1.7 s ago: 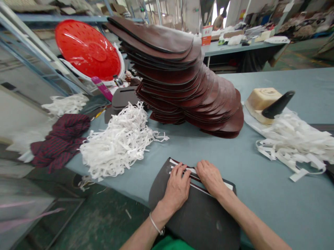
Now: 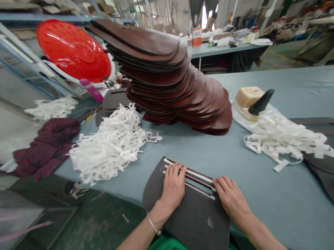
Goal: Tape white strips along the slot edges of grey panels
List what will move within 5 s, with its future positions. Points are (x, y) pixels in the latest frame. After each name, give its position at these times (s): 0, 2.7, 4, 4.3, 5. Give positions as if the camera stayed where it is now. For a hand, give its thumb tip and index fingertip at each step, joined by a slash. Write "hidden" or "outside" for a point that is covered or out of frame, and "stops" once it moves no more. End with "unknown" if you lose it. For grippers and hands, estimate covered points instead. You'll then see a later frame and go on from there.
slotted grey panel with brown leather face: (188, 205) (154, 36) stops
left hand: (185, 177)/(190, 168) outside (198, 168)/(198, 168) (195, 171)/(197, 174) unknown
right hand: (218, 188)/(213, 181) (213, 110)/(207, 109) unknown

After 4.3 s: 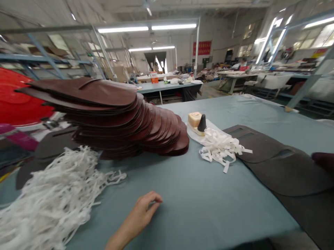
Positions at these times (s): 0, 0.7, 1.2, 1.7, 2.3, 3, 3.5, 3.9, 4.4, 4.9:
slotted grey panel with brown leather face: hidden (291, 172) (175, 226) (171, 235) (172, 240) outside outside (168, 249) (169, 241) (171, 237)

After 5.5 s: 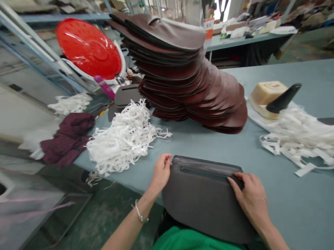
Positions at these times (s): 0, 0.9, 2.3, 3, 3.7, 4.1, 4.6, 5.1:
slotted grey panel with brown leather face: (206, 198) (202, 191) (207, 198) stops
wide white strip: hidden hidden (316, 146) (212, 176) (207, 170) (206, 165) stops
left hand: (169, 159)/(172, 157) (181, 165)/(179, 162) (308, 146)/(314, 150) (237, 154)/(228, 146) (180, 165)/(179, 168) (178, 158)/(178, 161) stops
right hand: (231, 179)/(236, 176) (240, 176)/(238, 177) (297, 160)/(307, 147) (265, 150)/(260, 138) (235, 174)/(234, 176) (236, 169)/(237, 174) stops

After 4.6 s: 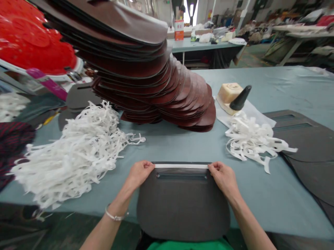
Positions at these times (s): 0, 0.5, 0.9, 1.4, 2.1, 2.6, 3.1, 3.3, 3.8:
slotted grey panel with brown leather face: (183, 201) (183, 201) (185, 203) (176, 203) (174, 205) (177, 208) stops
wide white strip: (182, 166) (179, 167) (181, 168) (171, 170) (181, 176) (178, 176) (174, 174) (171, 172) (178, 174)
left hand: (154, 165)/(152, 170) (153, 166)/(153, 169) (153, 166)/(156, 163) (158, 171)/(163, 163) (158, 171)/(162, 160) (158, 173)/(164, 163) (169, 179)/(171, 169) stops
right hand: (210, 165)/(210, 170) (209, 165)/(211, 170) (210, 166)/(211, 163) (188, 169)/(190, 169) (166, 170)/(164, 166) (198, 179)/(197, 176) (178, 168)/(181, 168) (178, 165)/(178, 166) (192, 172)/(190, 171)

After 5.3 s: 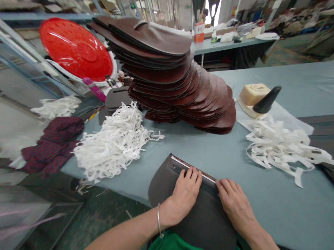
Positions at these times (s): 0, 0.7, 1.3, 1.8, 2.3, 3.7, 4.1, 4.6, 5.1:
slotted grey panel with brown leather face: (193, 206) (191, 201) (191, 201) (191, 201) (191, 201) (191, 201) (191, 201) (191, 201) (190, 192)
wide white strip: (205, 176) (193, 165) stops
narrow white strip: hidden hidden (180, 155) (198, 178) (194, 183) (193, 182) (193, 182) (193, 182) (191, 172)
left hand: (195, 183)/(202, 173) (153, 152)/(157, 145) (149, 140)/(153, 134) (178, 171)/(178, 179) (167, 175)/(168, 178) (173, 190)/(177, 177) (178, 194)/(181, 178) (177, 193)/(181, 178) (177, 178)/(180, 167)
right hand: (222, 190)/(215, 183) (185, 150)/(184, 148) (197, 157)/(197, 160) (220, 179)/(220, 186) (219, 190)/(220, 190) (222, 192)/(222, 197) (223, 192)/(224, 193) (220, 185)/(224, 187) (202, 176)/(199, 173)

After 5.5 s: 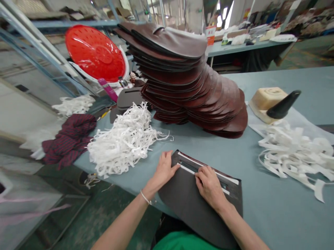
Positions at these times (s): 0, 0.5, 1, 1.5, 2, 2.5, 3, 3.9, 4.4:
narrow white strip: (194, 174) (195, 174) (198, 176) (201, 179) (202, 179) (202, 178) (202, 178) (202, 178) (205, 181)
left hand: (178, 164)/(174, 152) (172, 160)/(171, 151) (174, 162)/(176, 159) (176, 161)/(177, 161) (176, 159)/(177, 160) (174, 157)/(176, 160) (177, 159)/(178, 162) (176, 165)/(181, 162) (179, 170)/(184, 165)
right hand: (197, 176)/(196, 177) (202, 177)/(203, 178) (187, 166)/(188, 168) (184, 163)/(182, 163) (185, 164)/(182, 164) (186, 164)/(183, 164) (185, 164)/(183, 163) (182, 167)/(181, 165) (188, 172)/(184, 167)

